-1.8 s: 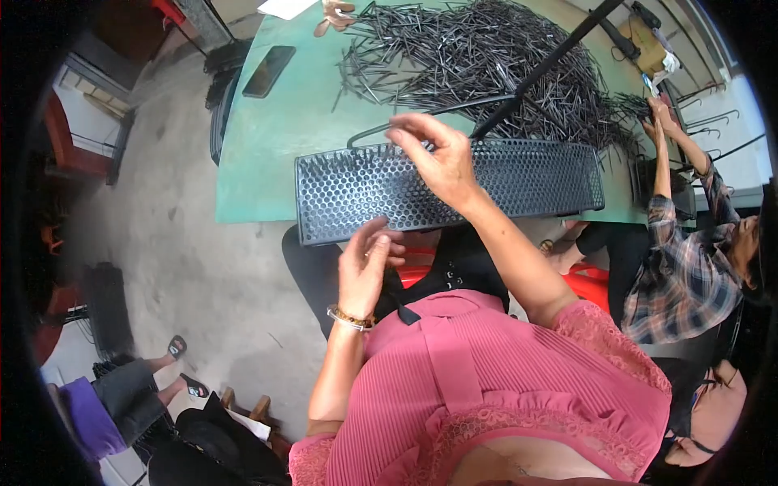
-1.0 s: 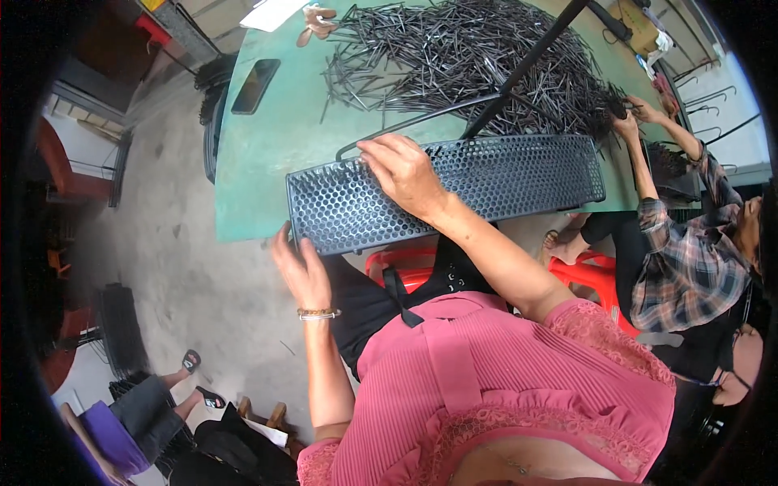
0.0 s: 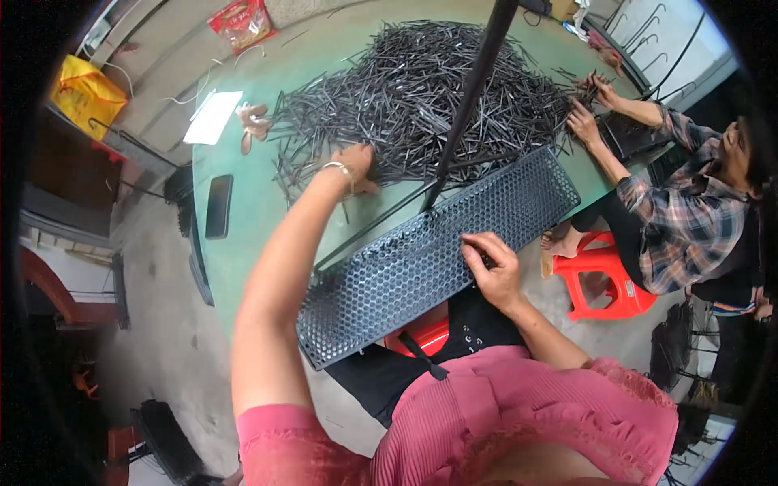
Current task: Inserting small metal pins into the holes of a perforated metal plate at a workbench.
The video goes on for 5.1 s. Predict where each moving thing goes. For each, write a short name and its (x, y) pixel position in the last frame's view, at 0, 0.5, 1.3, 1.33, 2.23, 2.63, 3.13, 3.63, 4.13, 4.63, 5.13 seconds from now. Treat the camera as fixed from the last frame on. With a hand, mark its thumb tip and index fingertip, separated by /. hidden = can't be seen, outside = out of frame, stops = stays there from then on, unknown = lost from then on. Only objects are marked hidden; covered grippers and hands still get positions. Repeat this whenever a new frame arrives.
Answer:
bundle of dark metal pins: hidden hidden hidden hidden (361, 181) (362, 183) (300, 153) (318, 162) (300, 171) (363, 326) (423, 352)
left hand: (372, 192)/(368, 148) (378, 192)/(373, 174) (385, 186)/(382, 155) (385, 185)/(381, 155) (367, 214)/(340, 188) (360, 206)/(341, 189) (317, 158)/(306, 150) (339, 171)/(331, 160) (302, 139)/(302, 147) (367, 322)/(380, 309) (440, 357)/(438, 349)
right hand: (467, 250)/(466, 238) (462, 249)/(461, 240) (460, 252)/(459, 245) (459, 253)/(458, 245) (458, 252)/(456, 244) (458, 251)/(456, 243) (459, 252)/(457, 244) (460, 252)/(458, 244) (458, 250)/(456, 242) (387, 234)/(356, 245) (422, 305)/(407, 299)

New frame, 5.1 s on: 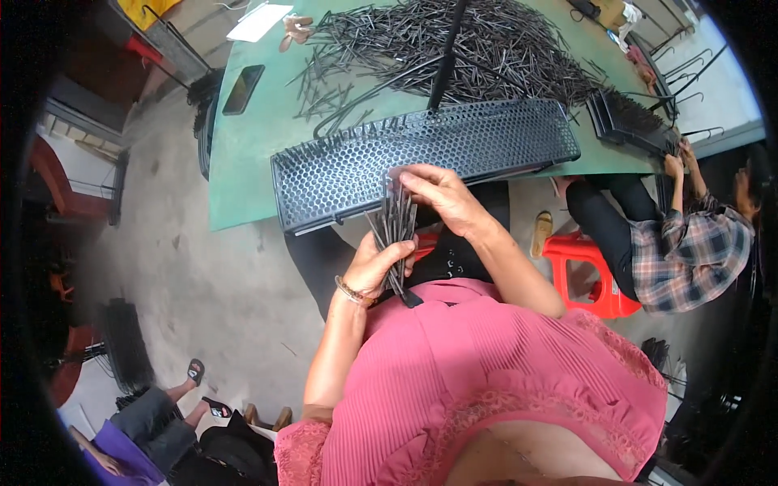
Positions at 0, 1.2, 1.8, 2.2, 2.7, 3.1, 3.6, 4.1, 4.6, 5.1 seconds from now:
bundle of dark metal pins: (395, 233) (368, 227) (369, 224) (375, 230) (377, 227) (377, 226) (377, 227) (378, 224) (375, 217) (374, 213)
left hand: (411, 242)/(411, 237) (373, 221)/(385, 221) (379, 222)/(386, 222) (390, 230)/(395, 228) (388, 227)/(396, 218) (392, 227)/(399, 218) (392, 227)/(398, 222) (393, 226)/(400, 222) (387, 212)/(392, 206) (386, 204)/(389, 194)
right hand: (406, 178)/(393, 174) (343, 117)/(341, 105) (356, 163)/(358, 169) (372, 120)/(367, 122) (358, 117)/(357, 110) (357, 126)/(355, 115) (357, 135)/(352, 121) (392, 192)/(391, 189) (393, 152)/(390, 154) (381, 169)/(381, 175)

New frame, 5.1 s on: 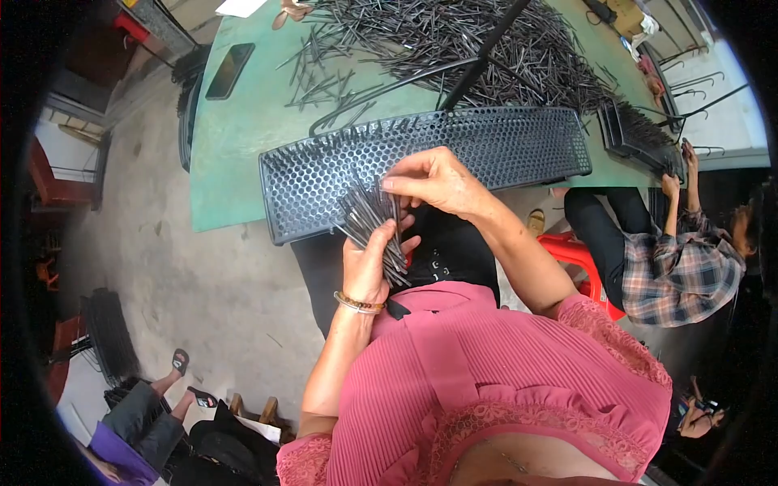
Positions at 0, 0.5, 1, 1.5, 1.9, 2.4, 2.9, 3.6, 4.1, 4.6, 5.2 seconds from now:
left hand: (391, 221)/(394, 207) (400, 235)/(402, 226) (398, 236)/(402, 226) (395, 236)/(398, 228) (395, 235)/(399, 228) (397, 234)/(402, 225) (406, 236)/(411, 226) (402, 232)/(405, 223) (399, 232)/(402, 223) (397, 232)/(401, 223) (399, 224)/(403, 212)
right hand: (388, 182)/(387, 186) (390, 104)/(390, 96) (385, 110)/(385, 99) (385, 109)/(385, 98) (377, 126)/(375, 112) (381, 127)/(378, 115) (396, 158)/(392, 167) (397, 109)/(395, 95) (399, 109)/(395, 95) (385, 124)/(377, 108) (406, 170)/(400, 171)

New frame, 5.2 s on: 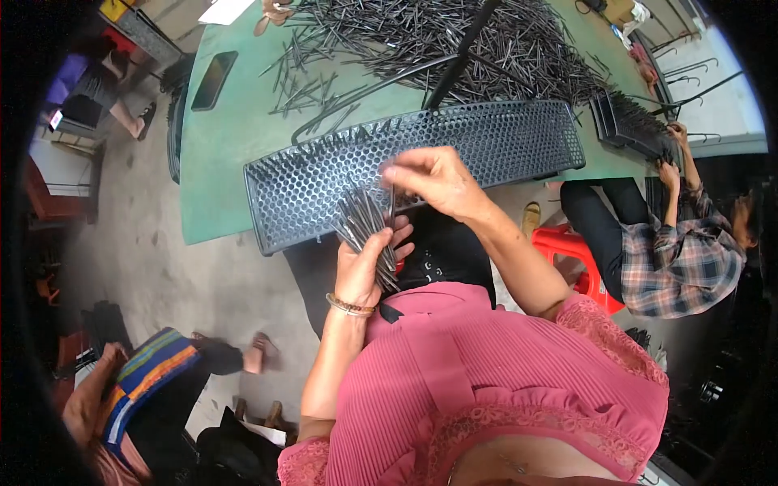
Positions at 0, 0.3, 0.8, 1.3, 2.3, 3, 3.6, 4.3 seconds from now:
right hand: (390, 173)/(384, 175) (405, 106)/(398, 93) (397, 109)/(392, 96) (396, 112)/(387, 102) (386, 129)/(372, 110) (388, 128)/(372, 114) (392, 136)/(395, 127) (398, 116)/(398, 110)

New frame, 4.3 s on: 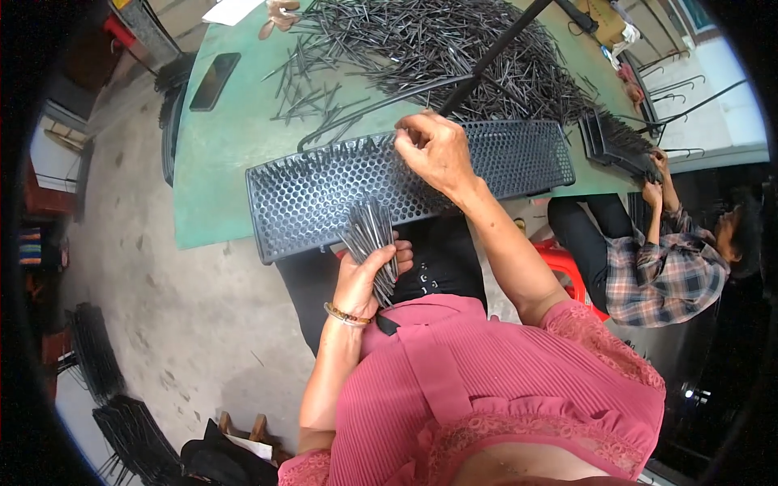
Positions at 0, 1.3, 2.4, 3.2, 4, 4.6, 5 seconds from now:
bundle of dark metal pins: (373, 245) (369, 248) (337, 256) (312, 272) stops
left hand: (392, 247)/(396, 237) (387, 252)/(391, 239) (354, 253)/(359, 238) (329, 266)/(334, 252) stops
right hand: (405, 131)/(405, 125) (381, 146)/(381, 138) (343, 229)/(353, 230) (254, 163)/(259, 150) (249, 178)/(245, 165) (252, 191)/(242, 181) (259, 182)/(243, 176)

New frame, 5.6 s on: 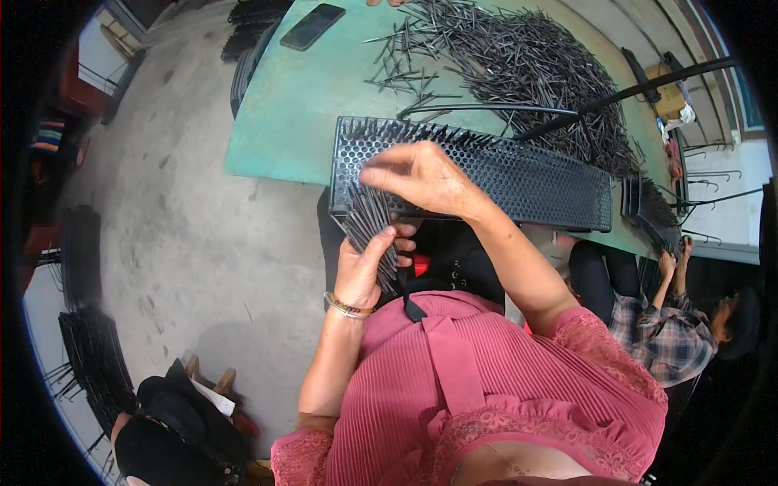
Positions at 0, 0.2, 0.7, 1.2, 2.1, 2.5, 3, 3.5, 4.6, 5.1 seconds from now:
right hand: (370, 179)/(375, 171) (377, 175)/(376, 181) (381, 108)/(385, 90) (357, 123)/(359, 106) (399, 134)/(394, 127) (390, 115)/(392, 105) (381, 130)/(384, 116) (381, 135)/(379, 119) (398, 119)/(403, 100) (382, 133)/(384, 120)

